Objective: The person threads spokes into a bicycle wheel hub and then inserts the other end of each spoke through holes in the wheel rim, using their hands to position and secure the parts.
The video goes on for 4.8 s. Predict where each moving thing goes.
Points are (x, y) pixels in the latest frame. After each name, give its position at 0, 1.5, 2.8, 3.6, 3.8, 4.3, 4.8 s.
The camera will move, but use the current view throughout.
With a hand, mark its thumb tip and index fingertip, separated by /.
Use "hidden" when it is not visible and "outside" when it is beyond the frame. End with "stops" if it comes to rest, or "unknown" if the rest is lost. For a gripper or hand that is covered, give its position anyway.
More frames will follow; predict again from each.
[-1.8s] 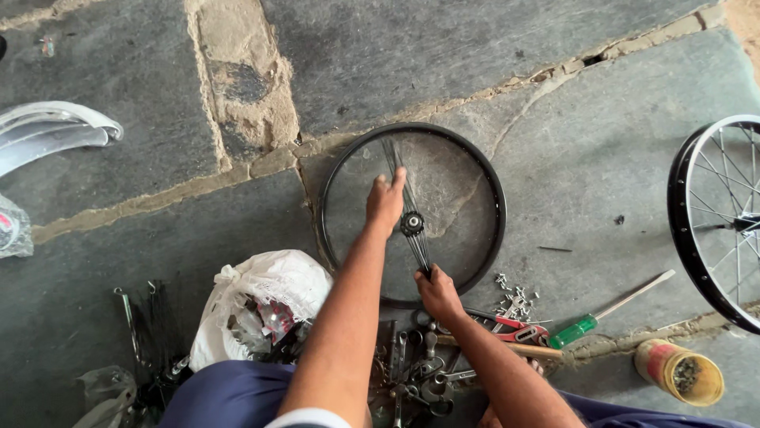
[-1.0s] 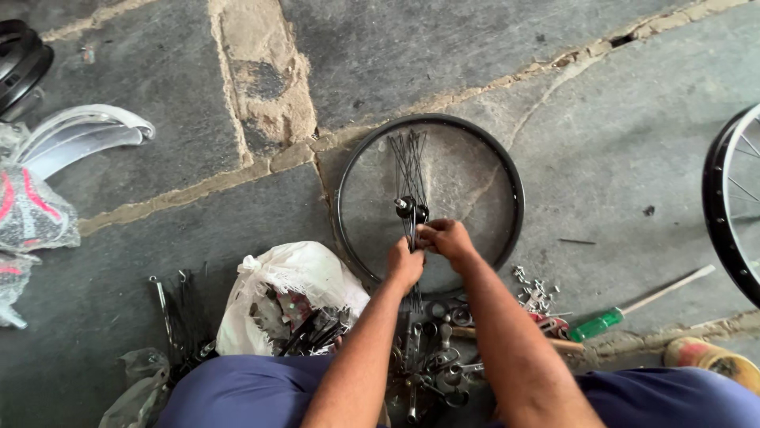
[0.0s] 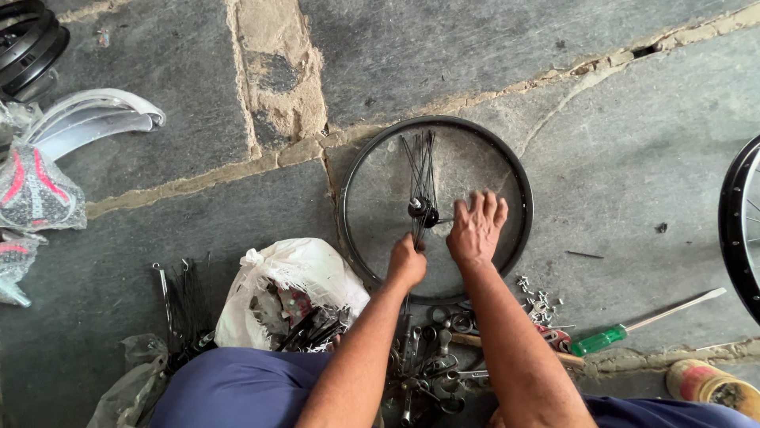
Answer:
black wheel hub with spokes: (422, 212) (426, 209) (423, 208) (429, 208) (426, 207) (428, 205) (438, 207)
left hand: (417, 251)/(418, 245) (439, 242)/(427, 236) (427, 243)/(419, 226) (428, 238)/(427, 239) (427, 236)/(428, 238) (433, 229)/(432, 228) (435, 234)/(424, 224)
right hand: (468, 225)/(459, 207) (438, 222)/(440, 213) (425, 233)/(434, 211) (436, 227)/(443, 208) (436, 225)/(441, 208) (450, 236)/(463, 217) (463, 267)/(458, 267)

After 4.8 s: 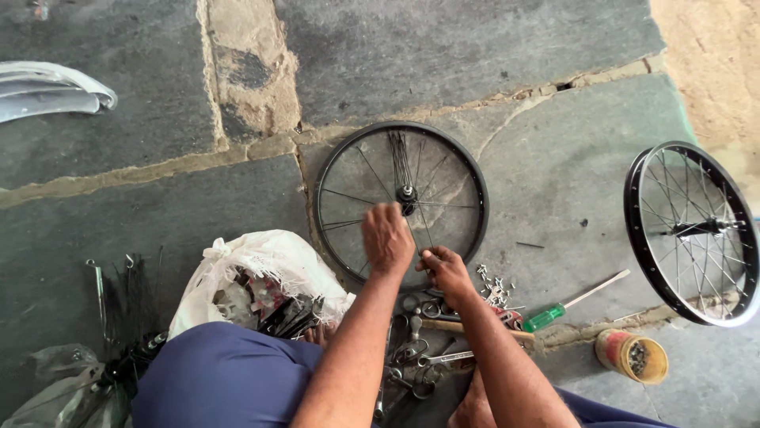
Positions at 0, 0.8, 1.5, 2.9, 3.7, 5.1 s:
bare black wheel rim: (401, 206) (404, 213) (417, 200) (445, 260) (418, 186) (419, 190)
left hand: (407, 219)/(397, 211) (431, 244)/(425, 247) (435, 241)/(427, 241) (438, 238)/(422, 235) (441, 253)/(421, 243) (438, 261)/(422, 256)
right hand: (426, 254)/(421, 255) (461, 260)/(476, 257) (489, 213)/(495, 221) (543, 223)/(548, 229) (513, 191)/(519, 216) (506, 189)/(509, 208)

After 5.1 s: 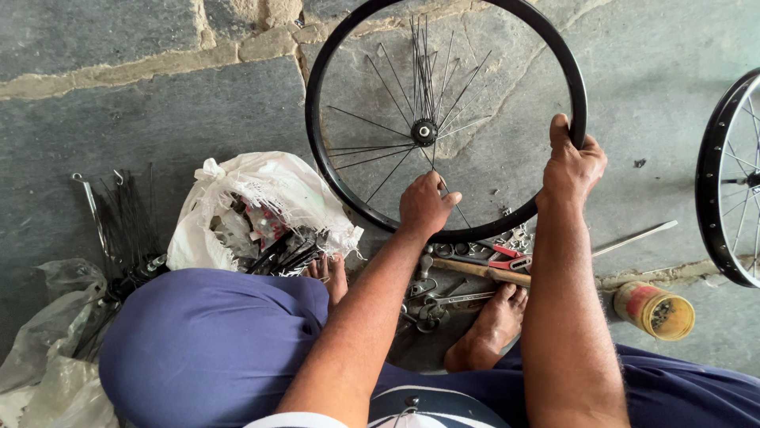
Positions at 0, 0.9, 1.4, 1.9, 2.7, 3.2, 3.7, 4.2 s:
black wheel hub with spokes: (424, 132) (429, 137) (432, 139) (432, 130) (429, 129) (431, 129) (431, 129) (439, 125)
bare black wheel rim: (445, 113) (437, 114) (429, 113) (422, 109) (416, 111) (419, 111) stops
handful of silver spoke nipples: (517, 238) (517, 238) (517, 238) (517, 238) (529, 234) (530, 236) (540, 235) (572, 230)
left hand: (460, 197)/(441, 190) (461, 201)/(442, 194) (452, 232)/(468, 186) (441, 208)/(470, 179) (435, 209)/(464, 181) (434, 211)/(465, 182) (437, 210)/(465, 181) (438, 204)/(469, 174)
right hand: (558, 114)/(558, 140) (546, 109)/(549, 130) (520, 87)/(525, 99) (507, 226)/(502, 197) (524, 238)/(515, 208) (522, 245)/(514, 214) (535, 247)/(531, 230) (580, 225)/(575, 225)

